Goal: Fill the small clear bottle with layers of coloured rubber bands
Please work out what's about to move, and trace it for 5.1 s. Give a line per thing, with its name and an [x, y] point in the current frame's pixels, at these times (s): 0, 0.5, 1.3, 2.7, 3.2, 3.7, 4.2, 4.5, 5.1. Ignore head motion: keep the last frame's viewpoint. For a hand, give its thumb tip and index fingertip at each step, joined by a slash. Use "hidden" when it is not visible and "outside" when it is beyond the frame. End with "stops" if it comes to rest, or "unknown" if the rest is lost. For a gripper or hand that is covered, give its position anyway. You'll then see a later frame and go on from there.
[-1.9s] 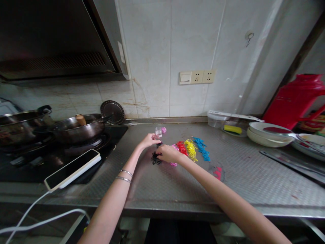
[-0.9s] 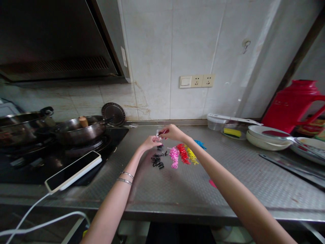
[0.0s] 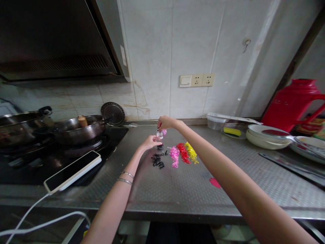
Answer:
bunch of black rubber bands: hidden hidden [158, 159] [157, 158] [157, 158] [157, 153] [159, 129] [159, 124] [158, 129]
right hand: [161, 131]/[159, 129] [164, 129]/[161, 129] [168, 153]/[164, 155] [161, 160]/[159, 159] [161, 160]/[160, 160] [161, 155]/[160, 155] [163, 131]/[162, 132] [163, 126]/[161, 126] [162, 130]/[160, 130]

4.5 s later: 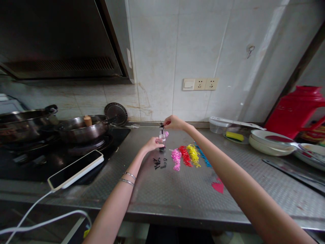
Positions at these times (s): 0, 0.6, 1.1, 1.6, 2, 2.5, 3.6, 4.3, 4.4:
bunch of black rubber bands: [157, 163] [157, 163] [157, 163] [157, 163] [157, 163] [157, 163] [158, 162] [158, 136] [160, 130]
left hand: [164, 146]/[164, 142] [164, 146]/[164, 142] [165, 146]/[165, 142] [165, 146]/[165, 142] [165, 146]/[164, 143] [165, 146]/[165, 142] [158, 165]/[161, 164] [157, 138]/[160, 137] [159, 132]/[161, 131]
right hand: [166, 128]/[164, 128] [165, 132]/[163, 132] [164, 133]/[162, 131] [166, 133]/[164, 132] [165, 131]/[162, 129] [162, 141]/[163, 139] stops

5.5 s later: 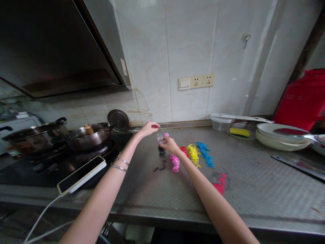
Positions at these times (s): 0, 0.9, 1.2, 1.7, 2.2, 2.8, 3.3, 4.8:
bunch of black rubber bands: [161, 167] [161, 167] [161, 167] [161, 167] [161, 167] [159, 168] [157, 169] [154, 162]
left hand: [158, 132]/[161, 129] [164, 149]/[164, 145] stops
right hand: [159, 145]/[161, 142] [162, 145]/[164, 143] [166, 157]/[164, 158] [165, 162]/[161, 160] [162, 163]/[157, 162] [163, 170]/[159, 167] [162, 167]/[157, 169] [158, 163]/[154, 164]

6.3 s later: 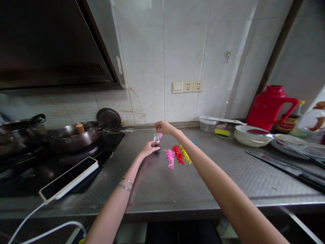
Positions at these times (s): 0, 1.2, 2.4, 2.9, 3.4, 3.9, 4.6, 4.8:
bunch of pink rubber bands: [171, 165] [171, 162] [167, 148] [159, 131] [158, 135] hidden hidden hidden
right hand: [159, 130]/[154, 128] [174, 164]/[173, 161] [168, 148]/[166, 149] [160, 133]/[161, 133] [159, 136]/[158, 135] [160, 133]/[158, 134] [174, 155]/[171, 152] [172, 154]/[169, 152]

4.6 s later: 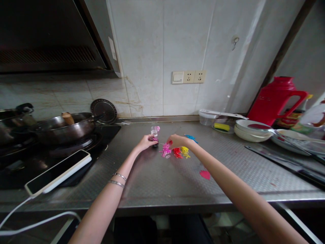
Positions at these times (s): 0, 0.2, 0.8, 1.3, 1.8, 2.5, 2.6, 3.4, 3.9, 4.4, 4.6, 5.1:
bunch of pink rubber bands: [167, 145] [167, 145] [166, 143] [158, 127] [154, 127] [154, 129] hidden hidden hidden hidden hidden hidden
bunch of pink rubber bands: hidden hidden hidden hidden hidden hidden hidden [165, 145] [165, 143] [160, 124] [155, 124] [155, 130]
right hand: [171, 149]/[168, 146] [169, 148]/[166, 146] [168, 142]/[166, 144] [161, 126]/[160, 127] [154, 127]/[153, 127] [156, 126]/[153, 125] [159, 127]/[157, 127] [169, 145]/[166, 145] [168, 143]/[165, 144] [161, 125]/[160, 125] [154, 123]/[154, 124] [155, 128]/[155, 128]

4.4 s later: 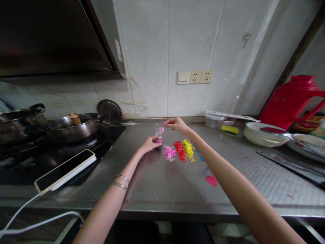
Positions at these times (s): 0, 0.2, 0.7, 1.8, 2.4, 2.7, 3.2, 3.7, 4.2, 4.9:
bunch of pink rubber bands: [164, 126] [159, 126] [159, 132] hidden hidden hidden hidden hidden hidden hidden
bunch of pink rubber bands: hidden hidden hidden [170, 150] [169, 148] [169, 146] [162, 126] [158, 128] [159, 130] hidden
right hand: [165, 127]/[164, 127] [158, 124]/[158, 125] [159, 129]/[159, 129] [173, 152]/[171, 152] [173, 150]/[168, 147] [173, 147]/[169, 146] [164, 125]/[162, 123] [159, 128]/[158, 126] [160, 130]/[157, 130] [162, 127]/[159, 126]

